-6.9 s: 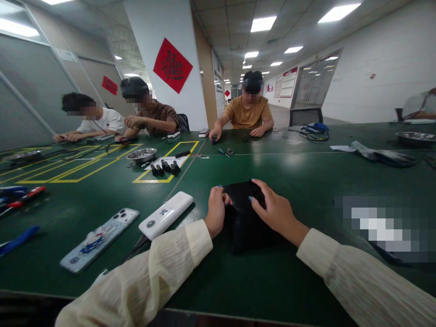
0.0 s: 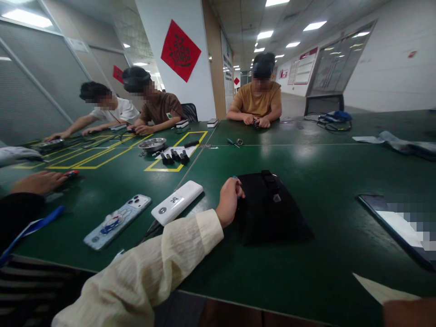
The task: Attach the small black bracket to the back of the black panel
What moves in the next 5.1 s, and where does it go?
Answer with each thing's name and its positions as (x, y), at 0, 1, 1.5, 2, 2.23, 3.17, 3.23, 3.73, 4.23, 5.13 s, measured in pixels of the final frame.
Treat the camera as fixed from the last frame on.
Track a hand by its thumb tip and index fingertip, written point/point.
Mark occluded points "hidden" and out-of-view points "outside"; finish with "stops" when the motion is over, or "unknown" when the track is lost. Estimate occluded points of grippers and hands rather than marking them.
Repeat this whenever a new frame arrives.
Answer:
black panel with small bracket: (270, 209) (270, 209) (270, 209) (270, 209) (266, 208) (267, 208) (267, 208) (266, 208) (269, 198) (266, 189)
left hand: (237, 181)/(240, 185) (237, 179)/(240, 186) (236, 180)/(239, 186) (236, 179)/(239, 185) (228, 173)/(230, 180) (231, 174)/(233, 179) (231, 174)/(233, 180) (224, 170)/(227, 176) unknown

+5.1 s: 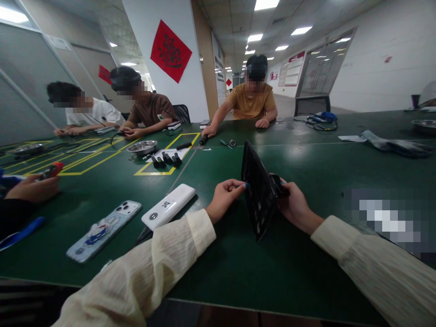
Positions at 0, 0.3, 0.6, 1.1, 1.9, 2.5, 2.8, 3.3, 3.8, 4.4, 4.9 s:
left hand: (247, 186)/(244, 187) (249, 188)/(247, 188) (250, 190)/(248, 191) (248, 192)/(246, 192) (247, 192)/(246, 190) (247, 193)/(245, 191) (247, 193)/(245, 191) (247, 193)/(246, 191) (247, 193)/(246, 192) (247, 191)/(245, 193) (246, 187)/(244, 196)
right hand: (281, 186)/(272, 178) (280, 186)/(273, 181) (281, 184)/(278, 187) (281, 184)/(277, 185) (281, 186)/(273, 179) stops

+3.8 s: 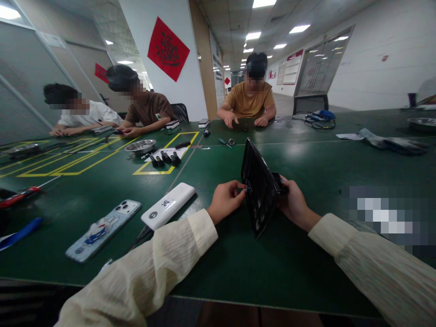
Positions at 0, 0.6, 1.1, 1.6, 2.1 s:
left hand: (246, 191)/(245, 190) (246, 189)/(244, 191) (245, 186)/(243, 194) (244, 185)/(245, 196) (246, 185)/(246, 199)

